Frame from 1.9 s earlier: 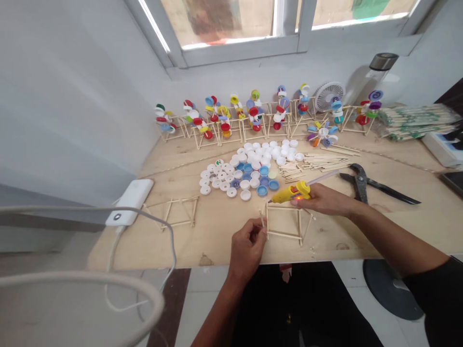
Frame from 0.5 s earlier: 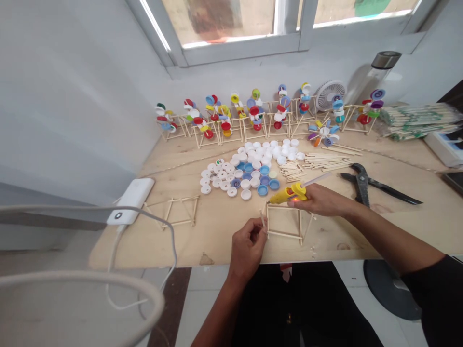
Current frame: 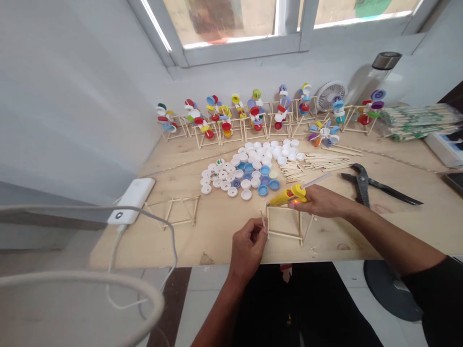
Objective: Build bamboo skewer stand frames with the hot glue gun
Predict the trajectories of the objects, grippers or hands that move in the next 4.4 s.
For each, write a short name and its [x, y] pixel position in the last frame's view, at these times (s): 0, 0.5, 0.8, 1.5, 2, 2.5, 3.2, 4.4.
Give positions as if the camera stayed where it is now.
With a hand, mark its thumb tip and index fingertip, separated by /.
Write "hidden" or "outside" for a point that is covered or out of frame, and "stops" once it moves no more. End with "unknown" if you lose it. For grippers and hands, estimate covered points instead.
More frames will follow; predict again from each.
yellow hot glue gun: [292, 194] [291, 193] [292, 193] [291, 192] [293, 192] [296, 192] [330, 173] [381, 195]
right hand: [289, 206]/[300, 210] [288, 204]/[302, 209] [288, 206]/[303, 210] [288, 205]/[298, 209] [289, 203]/[294, 205] [292, 203]/[299, 207] [313, 186]/[310, 186] [392, 206]/[391, 190]

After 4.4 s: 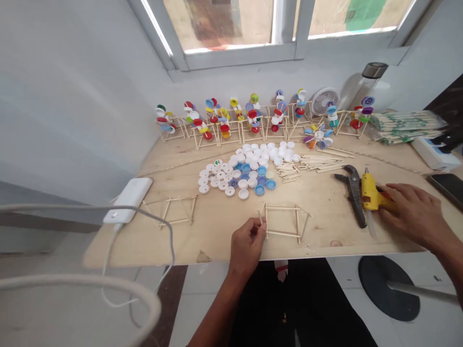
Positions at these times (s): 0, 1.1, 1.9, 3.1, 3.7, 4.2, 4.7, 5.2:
right hand: [382, 205]/[380, 190] [297, 208]/[292, 210] [290, 206]/[290, 209] stops

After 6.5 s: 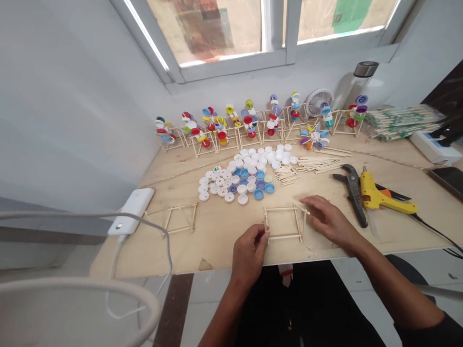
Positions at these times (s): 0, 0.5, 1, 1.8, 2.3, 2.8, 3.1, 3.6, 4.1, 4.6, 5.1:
right hand: [308, 216]/[299, 202] [305, 224]/[300, 206] [305, 223]/[299, 206] [305, 224]/[299, 207] [305, 224]/[299, 207] [304, 223]/[299, 207] [304, 223]/[298, 207] [304, 223]/[299, 206] [305, 224]/[300, 207] [310, 232]/[307, 218] [302, 228]/[302, 227]

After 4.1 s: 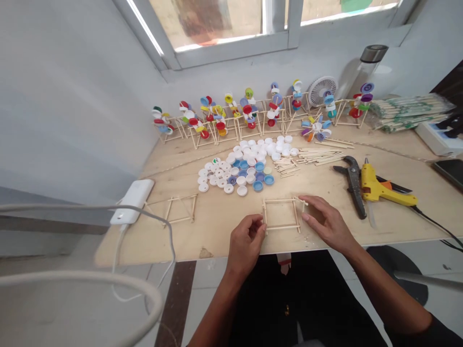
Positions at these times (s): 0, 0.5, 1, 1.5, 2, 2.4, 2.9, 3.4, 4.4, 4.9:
bamboo skewer stand frame: [281, 214] [281, 215] [280, 215] [272, 221] [214, 230] [199, 223] [190, 219] [177, 218] [190, 221] [190, 221]
left hand: [265, 226]/[265, 221] [265, 228]/[263, 221] [267, 224]/[266, 226] [258, 225]/[259, 229] [200, 231]/[203, 233] [190, 226]/[193, 227] [180, 222]/[184, 222] [169, 219]/[173, 219] [241, 222]/[248, 220] [246, 215]/[251, 208]
right hand: [303, 215]/[299, 198] [308, 223]/[305, 210] [301, 220]/[300, 219] [292, 222]/[292, 223] [234, 228]/[233, 224] [221, 220]/[222, 220] [212, 218]/[212, 217] [202, 216]/[202, 218] [303, 214]/[298, 209] [303, 218]/[296, 217]

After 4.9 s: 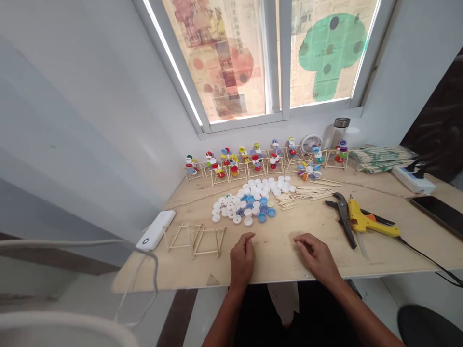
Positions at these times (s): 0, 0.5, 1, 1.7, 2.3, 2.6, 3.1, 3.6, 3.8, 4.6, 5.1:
bamboo skewer stand frame: [208, 242] [208, 242] [208, 242] [208, 242] [208, 242] [208, 242] [208, 242] [208, 242] [211, 238] [206, 236] [201, 234]
white bottle cap with hole: hidden hidden hidden hidden [262, 238] [263, 240] [275, 237] [286, 234] [291, 233] [292, 243] [292, 244]
left hand: [250, 240]/[254, 236] [251, 238]/[255, 236] [252, 239]/[256, 236] [241, 226]/[243, 223] [262, 241]/[263, 247] [259, 240]/[261, 242] [254, 243]/[254, 233] [244, 256]/[247, 251] [219, 260]/[219, 254] [213, 249]/[216, 252] [207, 242]/[209, 246]
right hand: [298, 244]/[293, 244] [298, 245]/[293, 245] [298, 245]/[294, 245] [297, 246]/[293, 245] [277, 250]/[272, 236] [264, 246]/[259, 236] unknown

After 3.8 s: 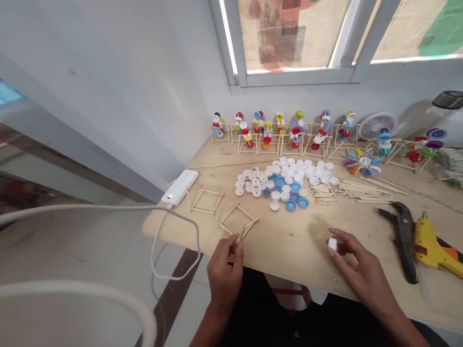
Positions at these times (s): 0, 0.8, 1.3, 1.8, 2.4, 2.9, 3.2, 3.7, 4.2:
bamboo skewer stand frame: [237, 222] [230, 212] [224, 207] stops
white bottle cap with hole: [333, 244] [328, 252] [327, 252] [316, 245] [308, 236] [309, 237] [312, 240] [312, 246] [324, 253]
left hand: [242, 246]/[242, 238] [235, 227]/[236, 230] [229, 217]/[231, 221] [260, 238]/[260, 231] [298, 238]/[300, 227] [310, 244]/[311, 236] [314, 247]/[311, 235] [314, 252]/[315, 240] [299, 247]/[300, 239]
right hand: [332, 249]/[330, 232] [325, 259]/[325, 245] [324, 259]/[324, 245] [315, 250]/[314, 241] [313, 241]/[311, 231] [319, 245]/[314, 233] [321, 248]/[316, 235] [313, 255]/[311, 241] [324, 260]/[326, 250]

